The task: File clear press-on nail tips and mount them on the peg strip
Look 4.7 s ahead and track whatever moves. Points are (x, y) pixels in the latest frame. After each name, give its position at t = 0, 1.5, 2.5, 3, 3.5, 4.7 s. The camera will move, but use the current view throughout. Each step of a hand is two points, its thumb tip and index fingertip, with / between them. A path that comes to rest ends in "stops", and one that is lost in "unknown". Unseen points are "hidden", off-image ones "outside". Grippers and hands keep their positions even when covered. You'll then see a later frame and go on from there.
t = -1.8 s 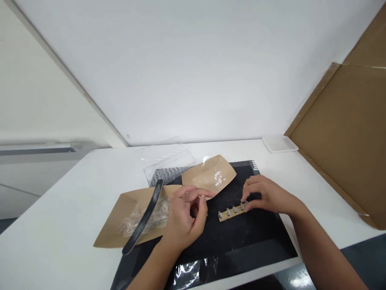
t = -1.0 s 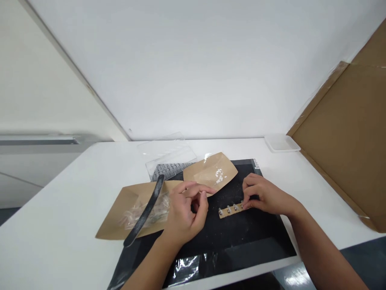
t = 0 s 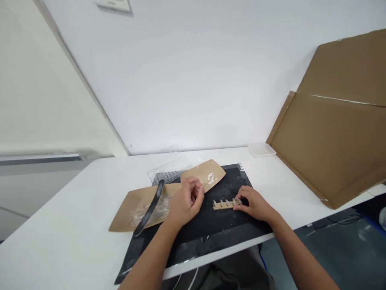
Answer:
wooden peg strip: (227, 205) (240, 208) (238, 208) hidden hidden (246, 197)
right hand: (233, 209)/(238, 204) (237, 214)/(241, 210) (241, 212)/(241, 210) unknown

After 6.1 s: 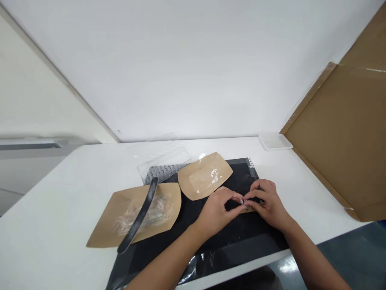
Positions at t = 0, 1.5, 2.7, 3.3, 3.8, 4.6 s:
wooden peg strip: (246, 207) (252, 208) (253, 208) (253, 208) (255, 207) (257, 210)
left hand: (245, 206)/(243, 201) (244, 214)/(244, 207) (240, 211)/(245, 210) (243, 219)/(245, 205) (240, 215)/(241, 206) (246, 214)/(246, 210)
right hand: (245, 200)/(244, 199) (250, 214)/(247, 199) (249, 215)/(247, 200) (249, 216)/(246, 200) (261, 212)/(259, 203) (262, 213)/(262, 208)

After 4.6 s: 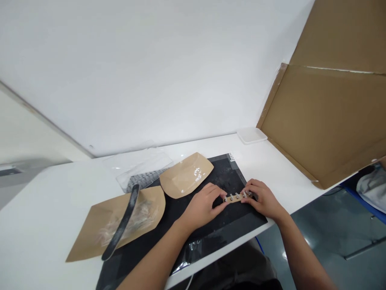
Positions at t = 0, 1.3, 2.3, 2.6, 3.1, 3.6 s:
wooden peg strip: (237, 197) (237, 197) (237, 197) (237, 197) (238, 199) (305, 210)
left hand: (227, 202)/(227, 198) (223, 204)/(222, 204) (220, 201)/(222, 198) (221, 200)/(223, 198) (219, 194)/(217, 194) (223, 198)/(219, 196)
right hand: (242, 199)/(242, 195) (241, 199)/(242, 195) (241, 200)/(242, 195) (241, 200)/(242, 195) (243, 202)/(244, 197) (309, 217)/(311, 213)

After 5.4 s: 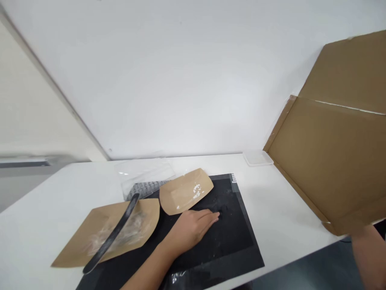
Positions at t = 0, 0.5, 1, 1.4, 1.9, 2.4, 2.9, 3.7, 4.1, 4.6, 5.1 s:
small kraft paper tray with white adhesive bits: (186, 192) (186, 192) (186, 192) (186, 192) (186, 192) (186, 192) (187, 188) (191, 195) stops
left hand: (214, 221)/(221, 218) (208, 225)/(221, 201) (212, 224)/(225, 219) (213, 227)/(213, 195) (197, 203)/(184, 175) (194, 204)/(199, 183) (183, 203)/(197, 198) (192, 206)/(200, 192) (191, 206)/(196, 187) (199, 212)/(204, 199) (195, 208)/(199, 198)

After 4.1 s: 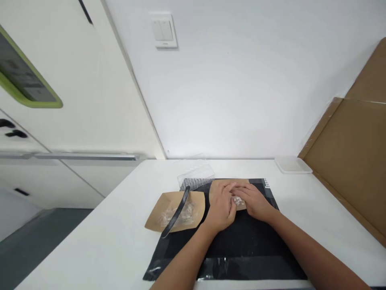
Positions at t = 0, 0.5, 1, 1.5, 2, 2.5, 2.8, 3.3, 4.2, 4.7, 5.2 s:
left hand: (232, 198)/(236, 183) (239, 205)/(244, 194) (235, 201)/(239, 193) (236, 201)/(240, 194) (238, 202)/(243, 198) (238, 202)/(243, 197) (233, 197)/(236, 193) (238, 196)/(242, 189) (238, 193)/(244, 188) (241, 195)/(240, 190) (236, 193)/(238, 192)
right hand: (243, 197)/(229, 191) (239, 200)/(235, 201) (239, 196)/(237, 195) (242, 192)/(240, 196) (244, 191)/(235, 188) (241, 192)/(240, 194) (243, 189)/(241, 191) (241, 191)/(236, 196) (256, 184)/(238, 195) stops

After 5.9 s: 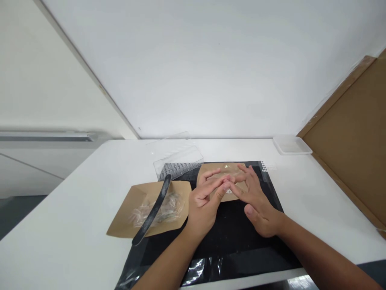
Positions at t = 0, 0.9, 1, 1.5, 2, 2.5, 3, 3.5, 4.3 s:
left hand: (228, 184)/(230, 177) (227, 180)/(225, 176) (227, 181)/(224, 177) (225, 180)/(224, 182) (215, 175)/(216, 175) (219, 178)/(223, 177) (220, 178)/(219, 185) (219, 177)/(220, 190) (224, 182)/(222, 185)
right hand: (244, 209)/(226, 181) (225, 208)/(220, 180) (225, 208)/(220, 180) (227, 208)/(221, 181) (232, 192)/(234, 190) (240, 180)/(234, 184) (235, 186)/(239, 190) (239, 180)/(235, 184) (237, 183)/(239, 187)

